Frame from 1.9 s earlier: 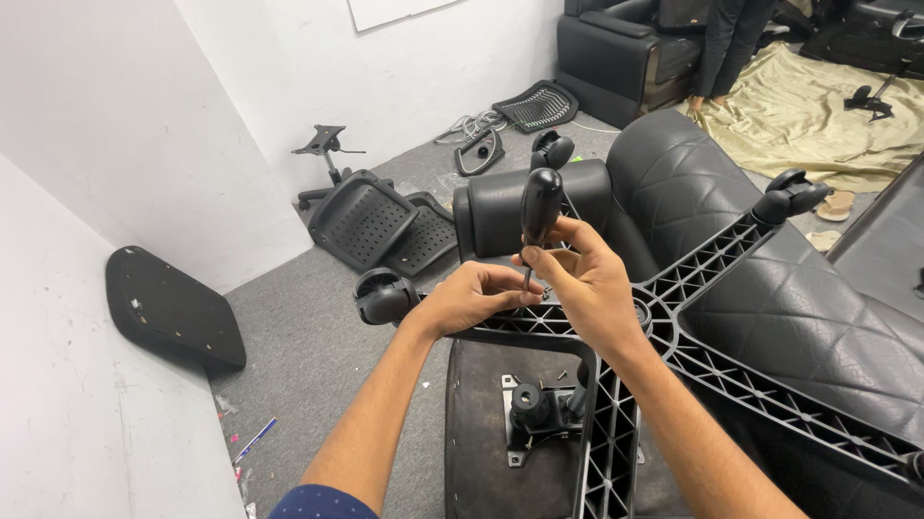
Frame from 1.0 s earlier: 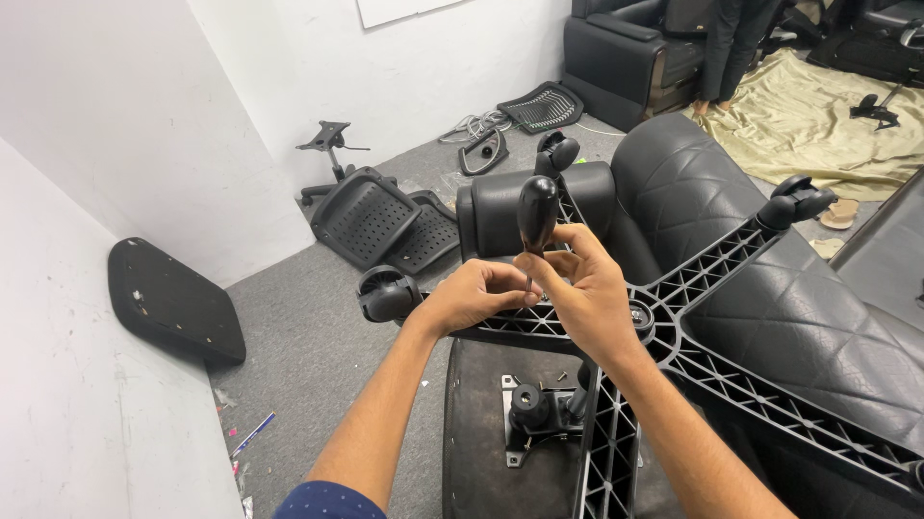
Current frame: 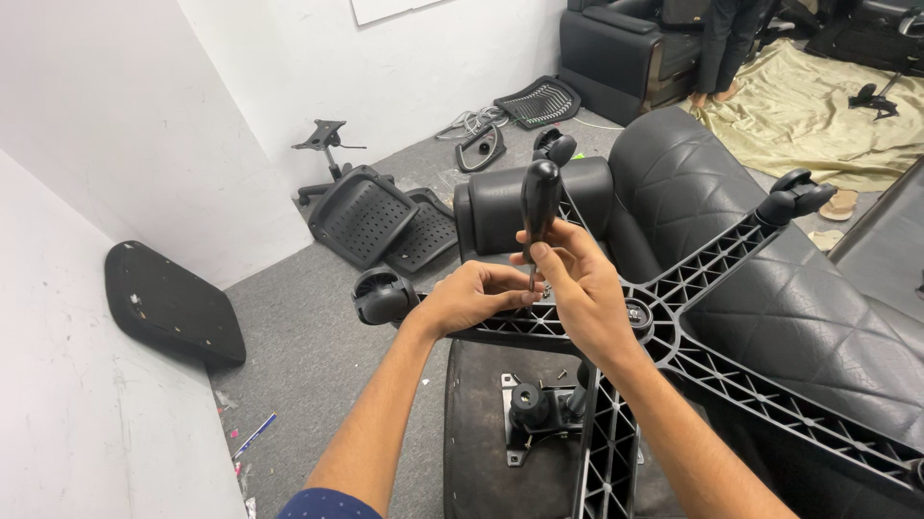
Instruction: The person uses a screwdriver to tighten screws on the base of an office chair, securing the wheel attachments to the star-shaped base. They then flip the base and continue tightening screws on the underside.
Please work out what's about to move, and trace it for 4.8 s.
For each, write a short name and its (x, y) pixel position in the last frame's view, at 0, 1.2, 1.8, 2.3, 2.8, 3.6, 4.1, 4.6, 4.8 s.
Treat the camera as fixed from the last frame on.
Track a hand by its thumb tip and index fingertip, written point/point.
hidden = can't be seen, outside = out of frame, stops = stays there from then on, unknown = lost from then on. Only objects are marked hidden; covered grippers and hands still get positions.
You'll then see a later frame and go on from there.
right hand: (537, 249)/(531, 222) (540, 237)/(541, 223) (548, 233)/(535, 219) (546, 235)/(540, 217) (534, 242)/(533, 230) (527, 249)/(525, 229) (523, 255)/(529, 230) (524, 256)/(534, 229) (534, 248)/(534, 221)

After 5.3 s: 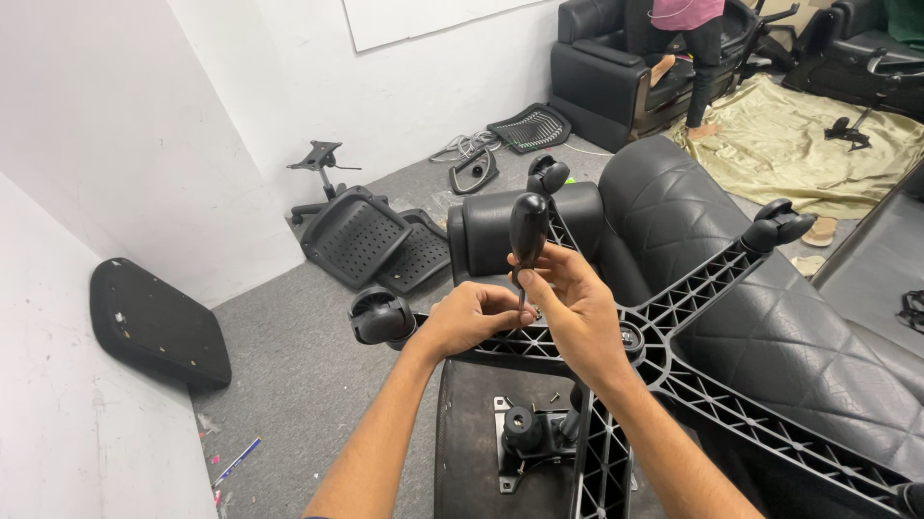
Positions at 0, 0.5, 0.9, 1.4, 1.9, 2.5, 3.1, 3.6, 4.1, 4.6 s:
black-handled screwdriver: (525, 248) (526, 251) (524, 247) (531, 244) (525, 256) (534, 287) (585, 301) (523, 278) (507, 278) (489, 311)
black star-shaped chair base with casters: (627, 345) (629, 346) (628, 346) (627, 350) (627, 365) (626, 360) (637, 363) (630, 352) stops
left hand: (533, 320)/(530, 318) (537, 324)/(524, 324) (535, 317)/(531, 318) (529, 322)/(533, 316) (529, 344)/(525, 337) (534, 368)/(527, 356) (486, 403)/(490, 379) (441, 387)/(456, 369) (453, 387)/(467, 378) (454, 398)/(468, 387)
right hand: (527, 277)/(528, 246) (515, 289)/(525, 252) (529, 274)/(518, 251) (530, 272)/(526, 245) (518, 292)/(524, 265) (533, 326)/(530, 290) (565, 347)/(565, 304) (500, 328)/(501, 288) (492, 323)/(479, 268) (469, 361)/(459, 299)

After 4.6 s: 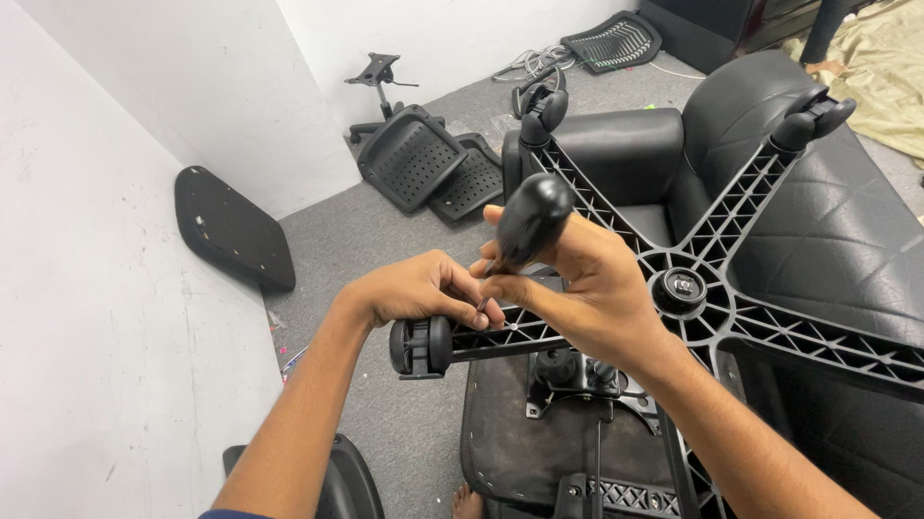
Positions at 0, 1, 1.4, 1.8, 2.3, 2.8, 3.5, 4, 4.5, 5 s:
black-handled screwdriver: (523, 238) (496, 262) (476, 269) (478, 257) (486, 257) (504, 246) (508, 242) (509, 243) (515, 235) (517, 231)
left hand: (483, 326)/(499, 318) (480, 327)/(493, 310) (477, 324)/(485, 307) (475, 315)/(487, 303) (488, 314)/(492, 304) (494, 309)/(490, 303) (500, 308)/(500, 305) (496, 309)/(500, 300) (493, 304)/(503, 298) (498, 301)/(507, 295)
right hand: (495, 289)/(490, 223) (489, 304)/(487, 270) (486, 311)/(482, 263) (483, 320)/(478, 272) (488, 300)/(481, 261) (489, 296)/(489, 255) (488, 295)/(487, 262) (490, 288)/(490, 270) (501, 285)/(499, 251) (500, 289)/(501, 236)

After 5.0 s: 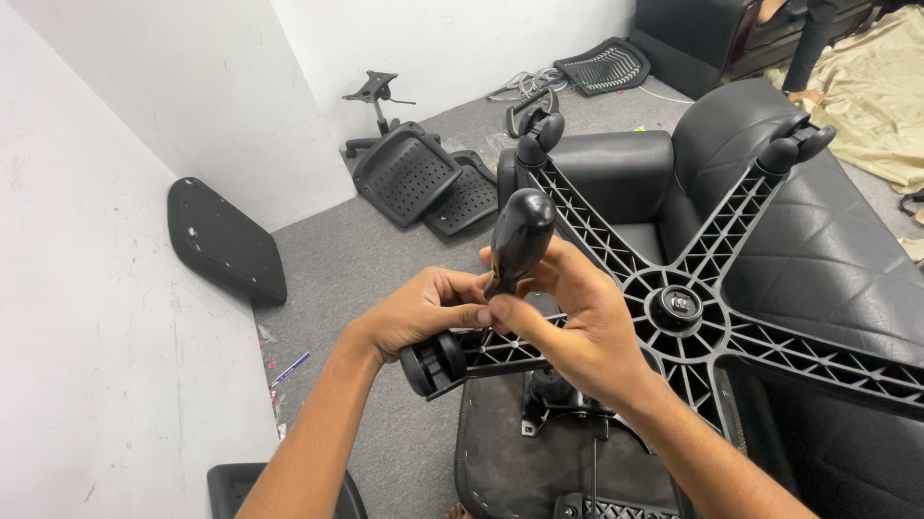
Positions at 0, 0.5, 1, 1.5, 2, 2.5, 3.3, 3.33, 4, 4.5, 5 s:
right hand: (497, 309)/(500, 257) (491, 309)/(497, 268) (500, 303)/(503, 256) (518, 293)/(511, 250) (494, 317)/(499, 260) (501, 304)/(510, 252) (490, 307)/(495, 263) (493, 307)/(498, 259) (503, 300)/(499, 259) (490, 320)/(497, 271) (492, 308)/(498, 271)

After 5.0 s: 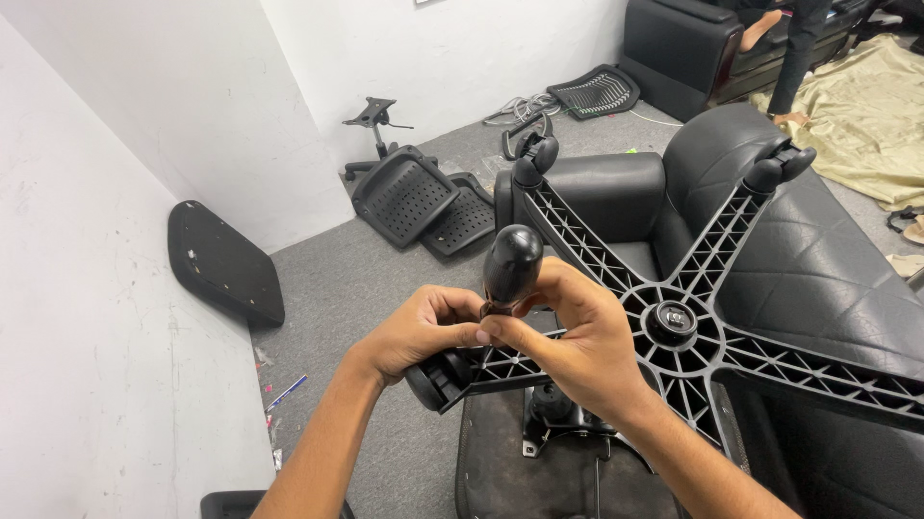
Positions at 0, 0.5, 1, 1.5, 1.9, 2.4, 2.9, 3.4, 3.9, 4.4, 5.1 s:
black-handled screwdriver: (508, 278) (492, 278) (506, 272) (507, 276) (501, 272) (494, 271) (503, 275) (500, 276) (505, 277) (500, 283) (489, 278)

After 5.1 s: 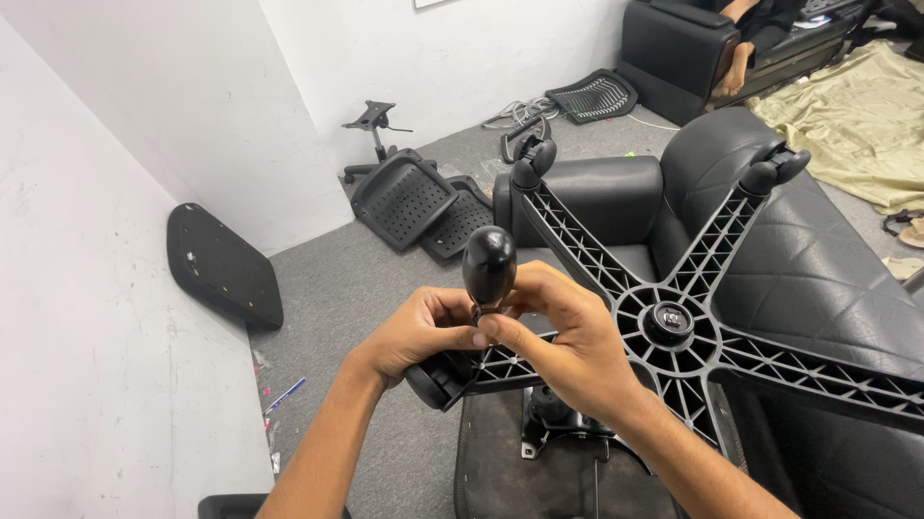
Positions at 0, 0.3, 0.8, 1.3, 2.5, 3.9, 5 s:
black-handled screwdriver: (488, 280) (496, 275) (493, 277) (485, 286) (504, 275) (517, 282) (517, 275)
right hand: (487, 328)/(483, 295) (487, 336)/(483, 292) (489, 332)/(483, 284) (481, 336)/(479, 297) (492, 328)/(486, 284) (497, 326)/(501, 289) (500, 320)/(506, 281)

